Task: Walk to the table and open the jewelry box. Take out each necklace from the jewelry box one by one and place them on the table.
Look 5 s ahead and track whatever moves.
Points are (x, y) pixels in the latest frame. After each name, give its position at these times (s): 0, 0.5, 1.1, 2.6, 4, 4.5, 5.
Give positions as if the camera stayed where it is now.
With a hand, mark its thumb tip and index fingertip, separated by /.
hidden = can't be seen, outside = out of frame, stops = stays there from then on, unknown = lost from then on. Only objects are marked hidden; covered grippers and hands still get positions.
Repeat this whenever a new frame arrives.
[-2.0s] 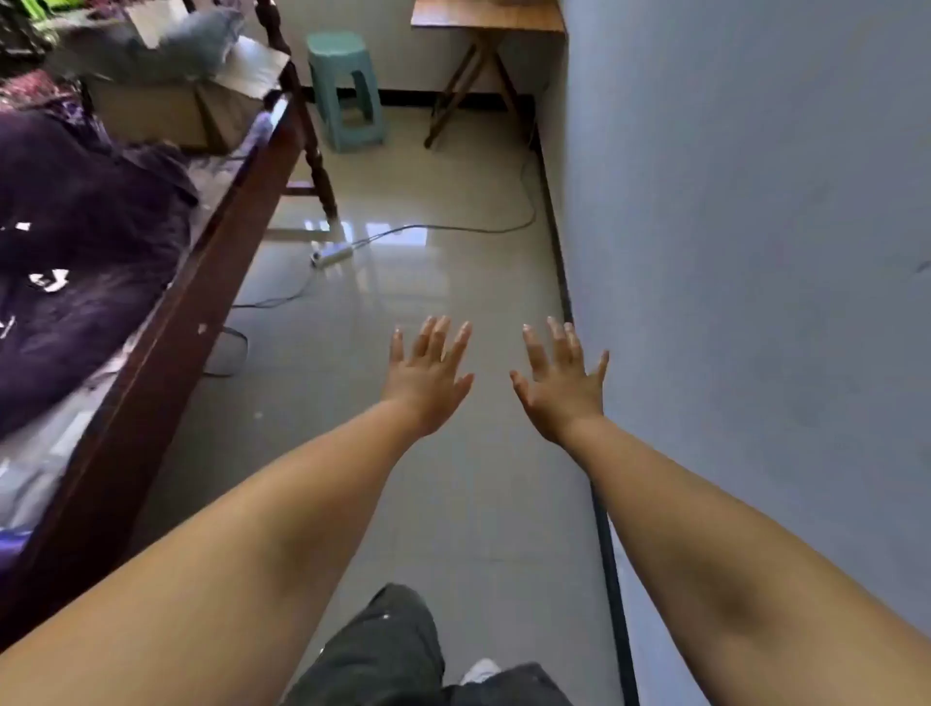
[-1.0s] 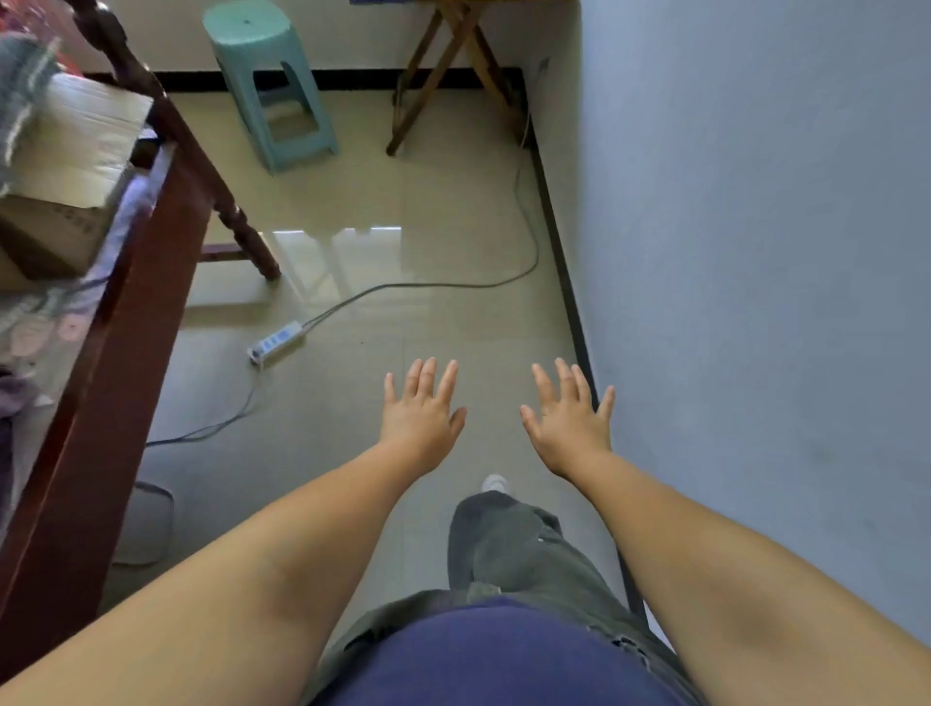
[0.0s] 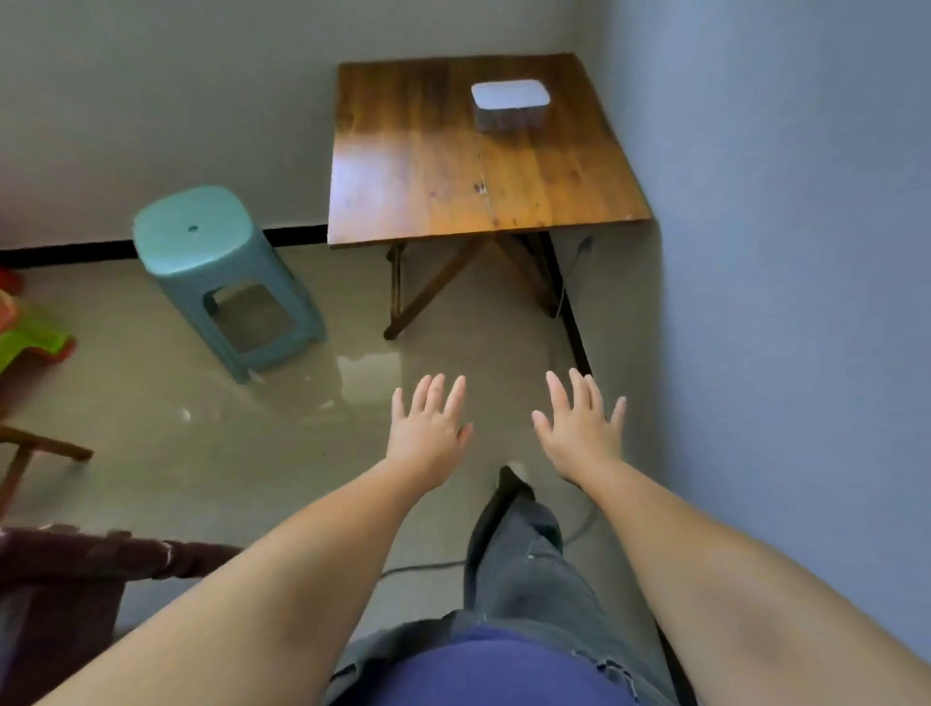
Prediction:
silver necklace with pale blue pendant: hidden hidden hidden (480, 108) (416, 131) stops
gold necklace with red pendant: hidden hidden hidden hidden (499, 88) (500, 98) (500, 108)
left hand: (467, 416)/(456, 371) (472, 195)/(457, 173) (481, 91)/(477, 102) (477, 114)/(471, 113) (438, 131)/(440, 123) (483, 119)/(480, 122) (484, 116)/(481, 120)
right hand: (540, 408)/(554, 370) (524, 183)/(530, 162) (514, 125)/(507, 99) (481, 108)/(479, 113) (447, 141)/(446, 143) (500, 106)/(507, 113) (505, 101)/(500, 106)

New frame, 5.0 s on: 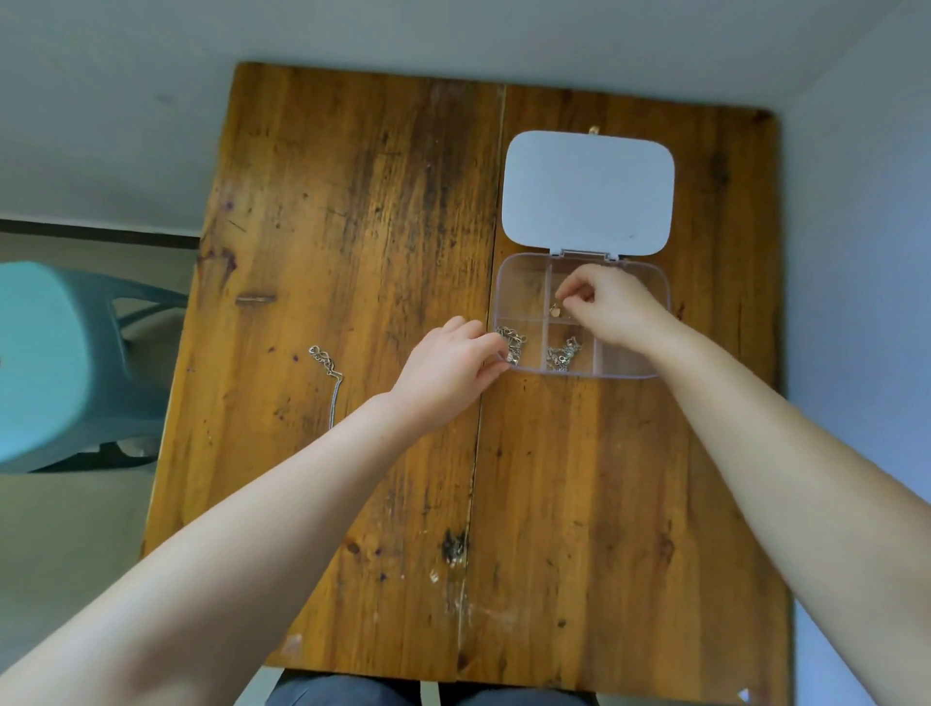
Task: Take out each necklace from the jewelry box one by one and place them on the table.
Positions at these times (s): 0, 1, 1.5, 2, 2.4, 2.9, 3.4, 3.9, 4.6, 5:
gold necklace with red pendant: (556, 307) (344, 439) (387, 466) (410, 523) stops
thin necklace with white star pendant: (623, 301) (623, 301) (623, 301) (626, 300) hidden hidden hidden (634, 299) (500, 479) (493, 486)
left hand: (507, 359)/(500, 352) (351, 326)/(372, 339) (417, 359)/(403, 365) (520, 358)/(511, 352) (525, 361)/(509, 356) (519, 353)/(508, 349) (522, 359)/(510, 356) (565, 342)/(552, 295) (495, 406)/(461, 425) (479, 375)/(487, 359)
right hand: (570, 295)/(557, 295) (401, 490)/(371, 490) (398, 532)/(410, 519) (656, 301)/(643, 305) (648, 301)/(637, 305) (615, 316)/(626, 331) (605, 314)/(616, 315) (633, 280)/(617, 294) (509, 541)/(514, 547) (529, 472)/(532, 470)

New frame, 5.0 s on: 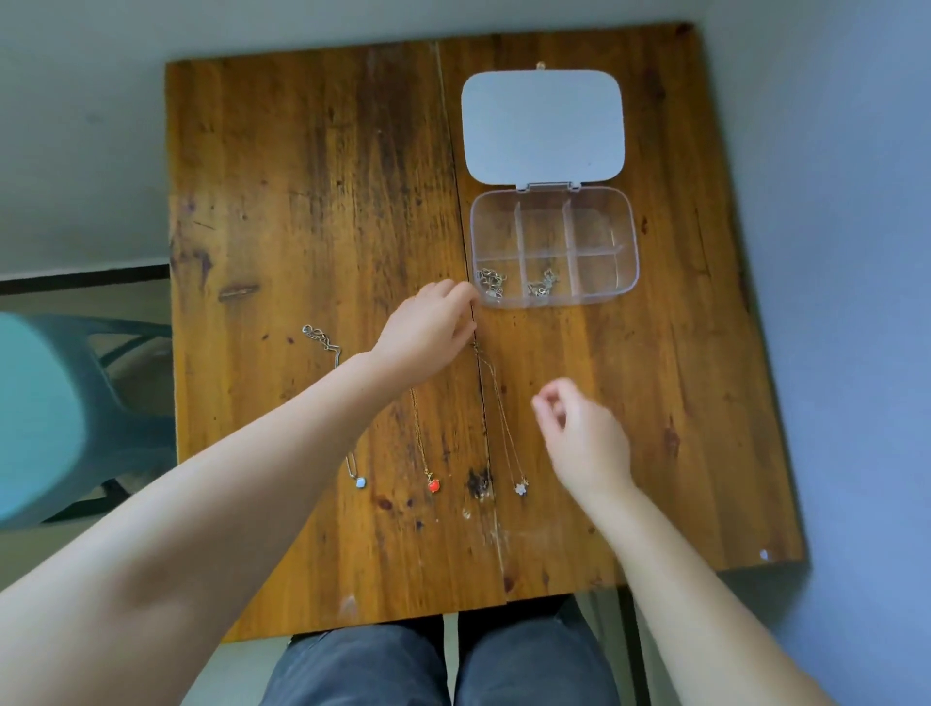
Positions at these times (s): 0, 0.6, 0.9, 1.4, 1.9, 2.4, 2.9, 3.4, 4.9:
silver necklace with round white pendant: (490, 282) (486, 287) (538, 266) (589, 383) (566, 404) stops
silver necklace with crystal pendant: (543, 284) (543, 284) (543, 284) (543, 284) (543, 284) (541, 291) (548, 290) (731, 261) (662, 399)
left hand: (470, 318)/(475, 302) (478, 290)/(480, 276) (537, 310)/(538, 280) (569, 322)/(547, 348) (547, 328)/(547, 310) (496, 296)/(488, 293) (495, 295)/(486, 283) (637, 280)/(636, 320) (639, 306)/(648, 316)
right hand: (535, 396)/(537, 396) (500, 302)/(482, 295) (539, 253)/(524, 249) (627, 438)/(610, 433) (596, 415)/(587, 401) (568, 278)/(546, 278) (558, 279)/(553, 282) (806, 211)/(824, 203) (653, 463)/(654, 465)

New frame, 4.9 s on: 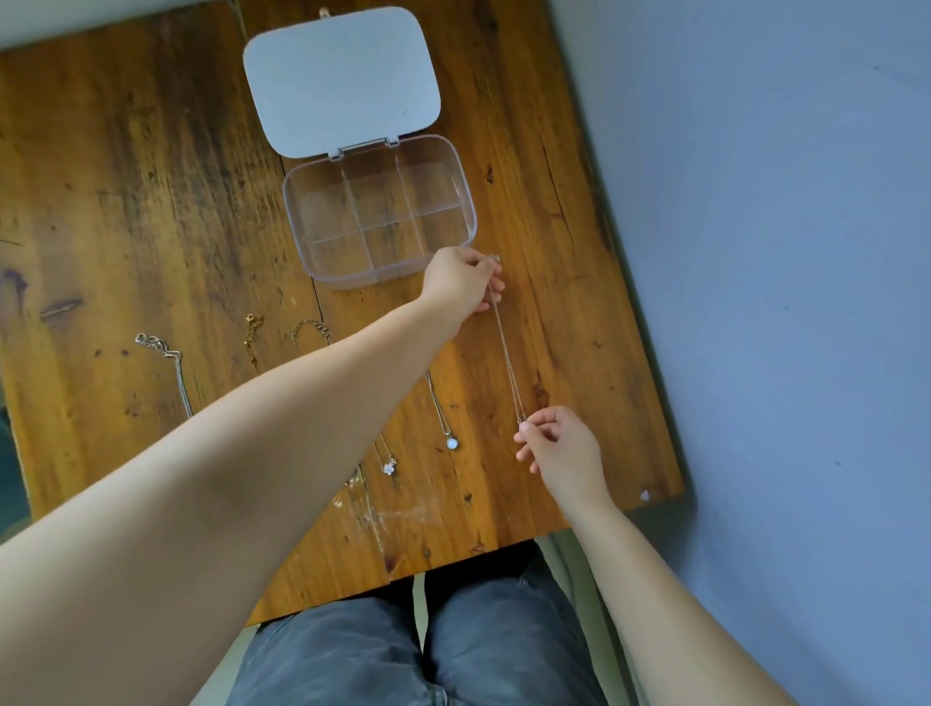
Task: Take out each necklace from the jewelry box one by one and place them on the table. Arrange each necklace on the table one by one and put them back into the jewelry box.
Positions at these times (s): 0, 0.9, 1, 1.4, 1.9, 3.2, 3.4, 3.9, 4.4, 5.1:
silver necklace with pale blue pendant: (179, 380) (179, 380) (179, 380) (163, 386) (265, 222) (328, 218) stops
gold necklace with red pendant: (253, 339) (253, 339) (253, 339) (253, 339) (253, 339) (261, 368) (233, 391) (363, 190) (382, 195) (382, 195)
silver necklace with round white pendant: (439, 408) (439, 408) (439, 408) (439, 408) (439, 408) (439, 408) (439, 408) (439, 408) (439, 408) (365, 298)
silver necklace with crystal pendant: (509, 357) (457, 355) stops
left hand: (486, 262)/(499, 272) (217, 489)/(202, 491) (233, 485)/(211, 487) (173, 476)/(174, 474) (199, 267)/(203, 279) (270, 457)/(270, 453) (183, 410)/(188, 421) (334, 168)/(341, 177) (388, 293)/(399, 287) (306, 270)/(311, 277)
right hand: (525, 422)/(525, 424) (233, 405)/(225, 413) (209, 417)/(206, 420) (205, 469)/(204, 459) (303, 167)/(289, 190) (284, 455)/(271, 444) (253, 403)/(264, 421) (387, 134)/(363, 134) (448, 261)/(418, 259) (421, 327)/(403, 341)

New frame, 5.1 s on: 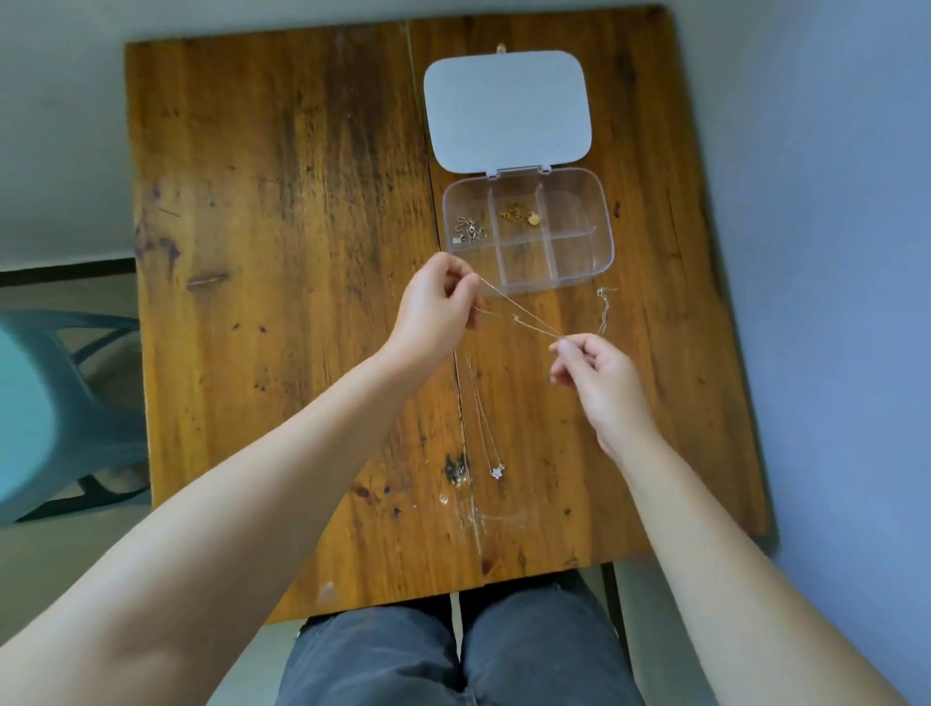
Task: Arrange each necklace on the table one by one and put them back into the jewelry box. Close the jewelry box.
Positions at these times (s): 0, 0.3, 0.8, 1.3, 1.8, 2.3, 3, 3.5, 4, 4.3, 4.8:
thin necklace with white star pendant: (482, 408) (482, 408) (482, 408) (482, 408) (482, 408) (482, 408) (479, 401) (629, 393) (745, 357) (749, 345) (758, 309)
silver necklace with round white pendant: (516, 309) (521, 248) (487, 271) (473, 274) stops
silver necklace with crystal pendant: (602, 311) (602, 311) (602, 311) (611, 375) (611, 323) (528, 257) (519, 268) stops
left hand: (468, 276)/(474, 283) (443, 234)/(452, 239) (476, 242)/(487, 248) (580, 326)/(595, 321) (597, 271)/(609, 281) (517, 229)/(519, 225) (450, 329)/(447, 324) (582, 303)/(580, 310) (680, 286)/(686, 289) (629, 244)/(648, 247) (434, 141)/(427, 127)
right hand: (561, 343)/(545, 353) (584, 232)/(570, 241) (550, 248)/(530, 244) (606, 417)/(618, 410) (608, 344)/(597, 351) (543, 240)/(526, 242) (493, 473)/(497, 458) (614, 437)/(613, 434) (688, 424)/(689, 425) (690, 337)/(681, 335) (581, 91)/(580, 86)

